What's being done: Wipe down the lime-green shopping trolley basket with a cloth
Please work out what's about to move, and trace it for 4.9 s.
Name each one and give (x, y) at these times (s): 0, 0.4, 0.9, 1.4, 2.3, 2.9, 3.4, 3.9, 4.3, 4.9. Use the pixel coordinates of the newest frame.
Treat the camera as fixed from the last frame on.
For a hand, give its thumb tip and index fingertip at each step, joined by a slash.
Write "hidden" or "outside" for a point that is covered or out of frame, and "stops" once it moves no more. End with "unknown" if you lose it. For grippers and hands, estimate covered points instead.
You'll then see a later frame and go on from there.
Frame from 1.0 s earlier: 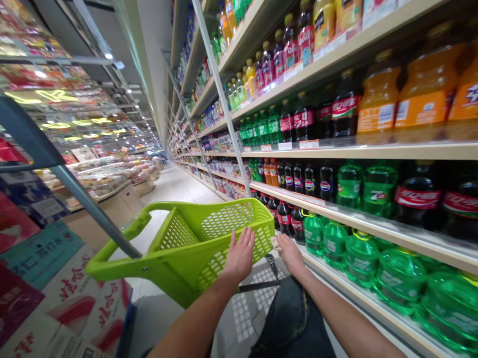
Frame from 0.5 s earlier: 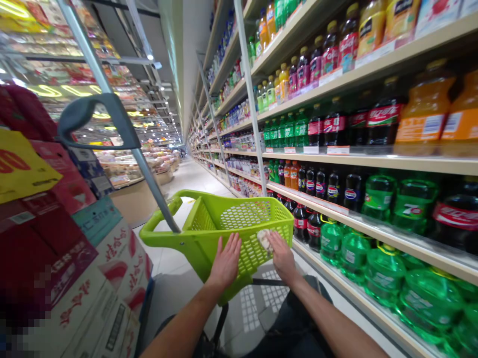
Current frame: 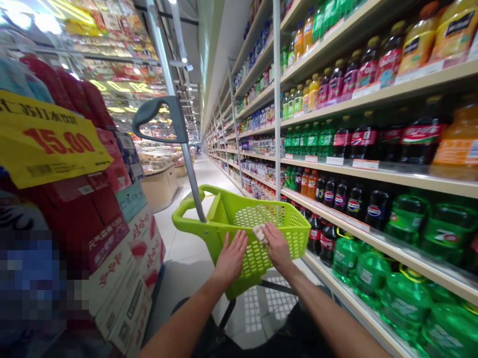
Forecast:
lime-green shopping trolley: (246, 244) (246, 244) (245, 244) (249, 240) (245, 241) (242, 240) (235, 230) (225, 235) stops
crumpled white cloth: (261, 233) (240, 224) (274, 228) (242, 224) (246, 226) (238, 234) (242, 248) (243, 213) (258, 210) (241, 209)
left hand: (240, 258)/(248, 239) (207, 249)/(215, 229) (195, 231)/(197, 219) (205, 231)/(201, 225) (211, 232)/(210, 226) (212, 231)/(210, 225) (227, 234)/(228, 221) (222, 234)/(229, 213) (211, 228)/(218, 207) (236, 210)/(234, 199)
right hand: (272, 246)/(261, 233) (249, 237)/(238, 225) (273, 232)/(264, 225) (247, 230)/(236, 222) (250, 232)/(240, 228) (247, 249)/(237, 237) (245, 248)/(241, 239) (245, 215)/(237, 214) (259, 211)/(253, 215) (250, 212)/(244, 200)

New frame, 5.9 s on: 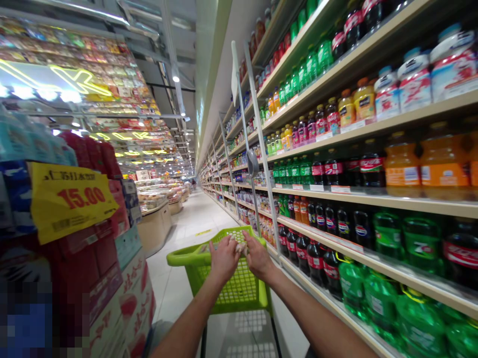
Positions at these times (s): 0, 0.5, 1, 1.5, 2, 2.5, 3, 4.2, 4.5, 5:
lime-green shopping trolley: (226, 271) (225, 274) (235, 270) (236, 274) (239, 275) (237, 273) (238, 272) (235, 270) (233, 271) (231, 274)
crumpled white cloth: (238, 245) (239, 246) (245, 243) (230, 251) (241, 248) (253, 246) (256, 245) (240, 244) (261, 245) (244, 248)
left hand: (238, 249)/(238, 245) (233, 250)/(240, 240) (241, 247)/(246, 240) (220, 253)/(227, 246) (235, 249)/(241, 244) (250, 247)/(254, 244) (254, 249)/(258, 246) (241, 246)/(246, 240) (259, 247)/(263, 243) (240, 252)/(245, 246)
right hand: (250, 254)/(242, 231) (245, 246)/(241, 236) (260, 241)/(254, 233) (262, 241)/(258, 242) (265, 242)/(261, 242) (264, 243)/(259, 242) (269, 239)/(264, 226) (276, 238)/(273, 224) (272, 234)/(270, 221) (257, 240)/(253, 229)

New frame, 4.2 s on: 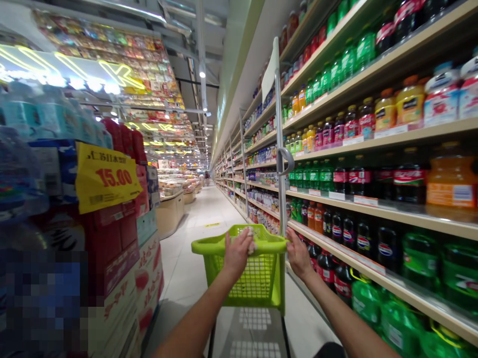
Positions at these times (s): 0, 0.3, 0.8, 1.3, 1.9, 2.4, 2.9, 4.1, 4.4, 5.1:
crumpled white cloth: (250, 242) (272, 246) (255, 247) (244, 244) (236, 243) (256, 244) (264, 241) (238, 244) (238, 244) (212, 243)
left hand: (251, 244)/(257, 239) (269, 248)/(274, 245) (250, 249)/(255, 245) (241, 249)/(246, 245) (235, 246)/(241, 241) (254, 247)/(261, 244) (261, 243)/(265, 235) (236, 246)/(241, 237) (237, 248)/(241, 238) (215, 246)/(218, 237)
right hand: (288, 241)/(287, 227) (285, 237)/(284, 223) (268, 241)/(265, 229) stops

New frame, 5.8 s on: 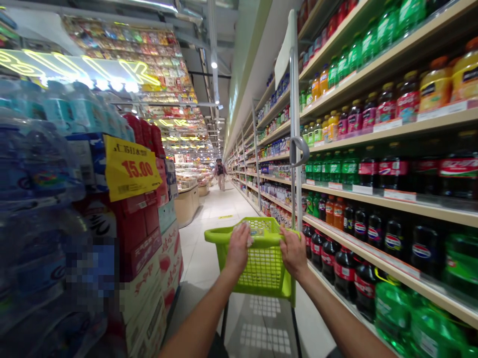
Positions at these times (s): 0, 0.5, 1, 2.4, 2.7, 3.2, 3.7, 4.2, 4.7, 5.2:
crumpled white cloth: (247, 235) (258, 233) (263, 231) (232, 230) (280, 234) (274, 235) (266, 237) (266, 236) (258, 233) (257, 226)
left hand: (247, 237)/(250, 227) (256, 235)/(261, 226) (260, 234)/(266, 226) (235, 231)/(240, 224) (280, 243)/(285, 236) (274, 239)/(280, 233) (265, 242)/(270, 233) (266, 241)/(272, 233) (255, 241)/(260, 233) (255, 218)/(265, 216)
right hand: (282, 240)/(278, 228) (286, 238)/(282, 224) (289, 235)/(287, 220) (289, 236)/(285, 224) (290, 236)/(287, 223) (289, 235)/(286, 222) (284, 239)/(279, 227) (284, 240)/(280, 229) (286, 241)/(281, 230) (260, 234)/(257, 217)

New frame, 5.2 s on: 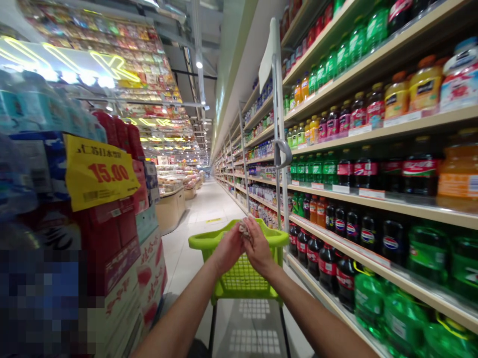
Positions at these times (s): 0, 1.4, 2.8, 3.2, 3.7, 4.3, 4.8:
lime-green shopping trolley: (243, 262) (256, 262) (256, 273) (259, 274) (262, 271) stops
crumpled white cloth: (244, 230) (284, 228) (299, 240) (286, 244) (313, 233) (331, 235) (315, 253)
left hand: (241, 221)/(252, 219) (240, 248)/(235, 248) (248, 282)/(247, 256) (243, 285)/(242, 260) (245, 290)/(247, 261) stops
right hand: (247, 237)/(243, 220) (282, 230)/(276, 224) (298, 245)/(291, 238) (287, 250)/(280, 246) (310, 245)/(303, 237) (334, 241)/(325, 234) (318, 265)/(310, 257)

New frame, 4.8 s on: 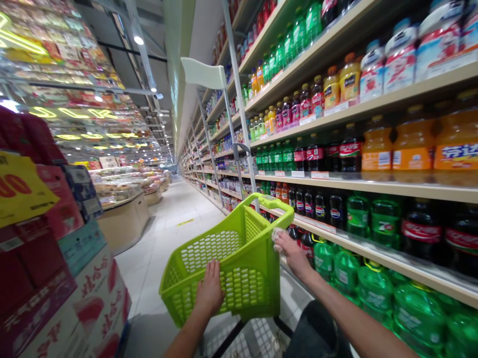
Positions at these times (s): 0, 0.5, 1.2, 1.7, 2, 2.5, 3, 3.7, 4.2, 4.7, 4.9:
lime-green shopping trolley: (230, 268) (231, 270) (232, 270) (234, 269) (237, 269) (237, 267) (239, 262) (236, 263) (232, 258) (233, 262) (235, 261)
crumpled white cloth: (278, 239) (273, 250) (248, 242) (232, 251) (170, 297) (185, 311) (202, 276) (235, 293) (224, 269) (239, 279) (230, 286)
left hand: (217, 293)/(217, 263) (216, 296)/(218, 264) (207, 298)/(205, 270) (173, 320)/(175, 287) (147, 336)/(156, 301) (150, 344)/(156, 307) (183, 307)/(189, 276) (200, 300)/(207, 269) (199, 302)/(207, 271) (210, 299)/(211, 272) (233, 289)/(240, 287)
right hand: (281, 249)/(274, 244) (274, 260)/(268, 254) (251, 252)/(244, 248) (226, 264)/(221, 262) (163, 314)/(163, 313) (186, 324)/(180, 326) (205, 294)/(198, 291) (233, 300)/(226, 297) (230, 287)/(223, 287) (241, 281)/(232, 279) (243, 293)/(232, 280)

